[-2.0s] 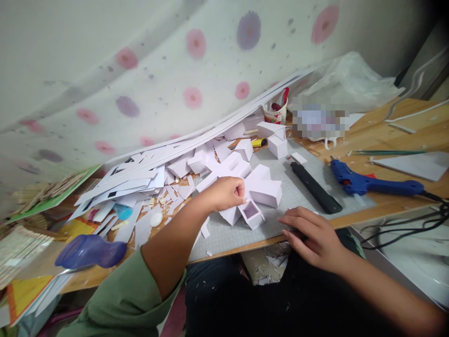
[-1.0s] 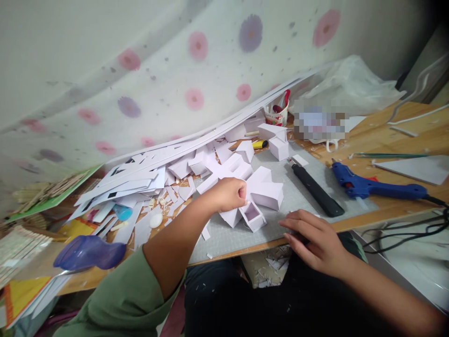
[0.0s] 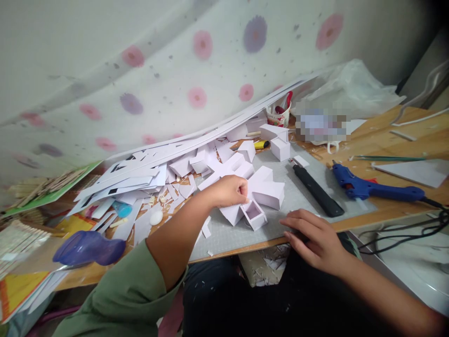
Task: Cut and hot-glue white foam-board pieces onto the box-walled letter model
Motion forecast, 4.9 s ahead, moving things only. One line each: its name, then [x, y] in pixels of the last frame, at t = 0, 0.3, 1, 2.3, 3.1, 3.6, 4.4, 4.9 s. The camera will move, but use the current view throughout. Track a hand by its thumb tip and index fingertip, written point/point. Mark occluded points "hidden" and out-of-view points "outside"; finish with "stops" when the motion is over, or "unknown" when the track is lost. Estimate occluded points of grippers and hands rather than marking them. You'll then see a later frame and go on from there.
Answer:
flat white foam-board piece: hidden hidden hidden hidden [197, 221] [184, 235] [167, 229] [220, 258]
left hand: [247, 202]/[243, 200] [247, 203]/[243, 199] [226, 207]/[222, 196] [257, 232]/[241, 220] [211, 229]/[213, 223] [182, 240]/[185, 235] [167, 241]/[161, 233] [216, 274]/[214, 257]
right hand: [289, 233]/[280, 224] [289, 234]/[279, 224] [287, 226]/[282, 227] [274, 252]/[258, 239] [276, 244]/[269, 246] [279, 236]/[261, 232] [270, 228]/[253, 223] [267, 269]/[250, 237]

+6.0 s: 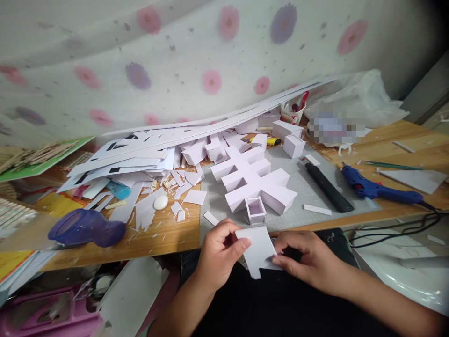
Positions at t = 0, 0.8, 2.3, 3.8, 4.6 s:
flat white foam-board piece: [257, 249] [253, 244] [245, 205] stops
left hand: [248, 237]/[241, 244] [251, 248]/[250, 223] [236, 215]/[239, 195] [238, 217]/[240, 196] [239, 218]/[241, 196]
right hand: [274, 258]/[278, 261] [273, 243]/[281, 255] [294, 230]/[286, 236] [326, 164]/[313, 160] [278, 198]/[268, 203]

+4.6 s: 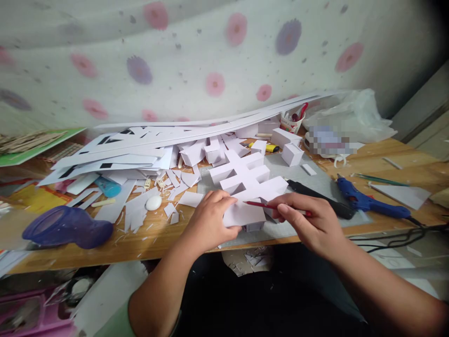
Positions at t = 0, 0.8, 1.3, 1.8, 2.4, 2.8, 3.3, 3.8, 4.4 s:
flat white foam-board piece: [243, 212] [243, 213] [250, 224] [277, 255] [239, 258] [215, 235] [210, 232] [217, 238] [218, 238]
black utility knife: [320, 198] [320, 198] [320, 198] [320, 198] [320, 198] [311, 190] [326, 183] [252, 281] [252, 283]
red pen: [277, 208] [272, 218] [310, 244] [309, 287] [304, 191] [294, 196] stops
left hand: [236, 225]/[240, 202] [237, 225]/[239, 203] [237, 238]/[243, 208] [279, 279]/[269, 228] [231, 273]/[228, 233] [213, 248]/[205, 220] [198, 238]/[202, 233] [206, 244]/[211, 244] [208, 242]/[210, 249]
right hand: [280, 207]/[270, 212] [279, 214]/[272, 224] [300, 207]/[293, 222] [283, 253]/[278, 260] [317, 189]/[300, 192] [308, 195]/[301, 189] [323, 190]/[319, 171] [235, 263]/[239, 276] [230, 262]/[234, 274]

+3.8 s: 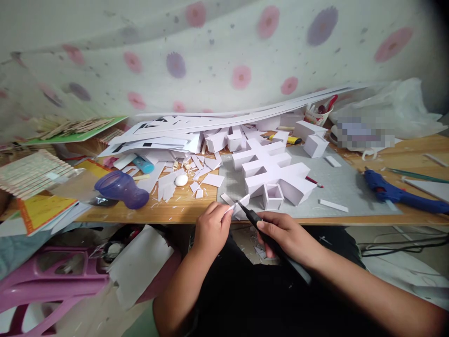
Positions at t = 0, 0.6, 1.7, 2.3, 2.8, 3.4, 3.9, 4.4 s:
black utility knife: [270, 239] [269, 241] [260, 238] [254, 233] [252, 220] [245, 219] [251, 228] [262, 239]
left hand: [229, 210]/[232, 212] [230, 209]/[232, 216] [230, 208]/[231, 215] [230, 208]/[231, 215] [227, 206]/[227, 212] [228, 205]/[227, 213] [227, 202]/[226, 211] [226, 201]/[224, 209]
right hand: [256, 222]/[258, 235] [252, 222]/[253, 235] [250, 223]/[246, 233] [249, 226]/[244, 232] [251, 231]/[245, 206] [250, 233]/[245, 207] [258, 243]/[250, 218] [266, 251]/[255, 223]

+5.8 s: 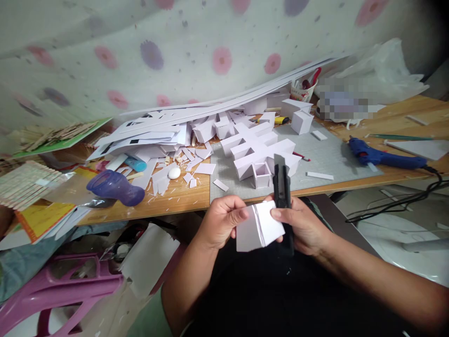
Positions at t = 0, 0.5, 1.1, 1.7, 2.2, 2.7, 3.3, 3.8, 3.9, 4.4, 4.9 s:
flat white foam-board piece: [258, 227] [259, 220] [272, 203] [255, 220] [259, 229] [258, 239] [257, 229] [254, 221] [254, 223] [254, 228] [255, 232]
black utility knife: [283, 198] [286, 186] [286, 192] [280, 222] [282, 228] [281, 218] [277, 215] [276, 226] [276, 227] [275, 223] [273, 227]
left hand: [246, 210]/[240, 220] [247, 205]/[241, 216] [269, 240]/[255, 185] [270, 238]/[257, 206] [277, 252]/[260, 219] [275, 259]/[257, 228] [253, 224]/[252, 231] [264, 237]/[254, 217] [263, 237]/[253, 218] [266, 243]/[255, 223] [266, 246]/[256, 230]
right hand: [273, 211]/[266, 206] [269, 203]/[271, 203] [274, 193]/[267, 197] [287, 226]/[281, 224] [287, 228]/[284, 230] [280, 221]/[283, 224] [265, 224]/[270, 227] [279, 229]/[272, 228] [278, 228]/[275, 229] [279, 225]/[276, 225] [276, 229]/[274, 229]

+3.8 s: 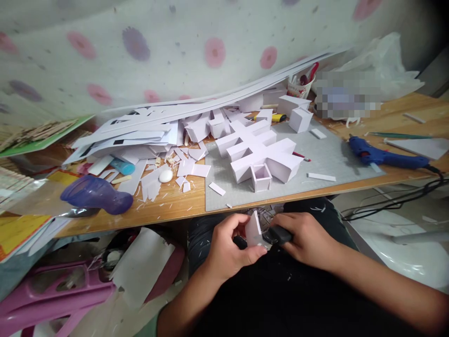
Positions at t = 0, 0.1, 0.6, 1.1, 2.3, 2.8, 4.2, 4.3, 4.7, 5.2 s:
flat white foam-board piece: [255, 230] [255, 233] [255, 238] [256, 241] [251, 231] [256, 231] [252, 231] [254, 230] [257, 238] [259, 240]
black utility knife: [279, 234] [278, 235] [276, 229] [274, 232] [276, 226] [281, 209] [282, 232] [280, 235] [279, 228] [278, 231]
left hand: [267, 250]/[255, 225] [266, 251]/[254, 226] [269, 257]/[256, 232] [269, 258]/[257, 239] [254, 240]/[249, 220] [255, 242]/[256, 212] [269, 247]/[258, 220] [273, 250]/[261, 219] [282, 257]/[264, 226] [280, 259]/[267, 232]
right hand: [281, 237]/[274, 236] [281, 236]/[277, 237] [281, 231]/[277, 232] [277, 235]/[275, 235] [262, 248]/[272, 243] [265, 224]/[267, 222] [281, 232]/[278, 232] [284, 232]/[282, 233] stops

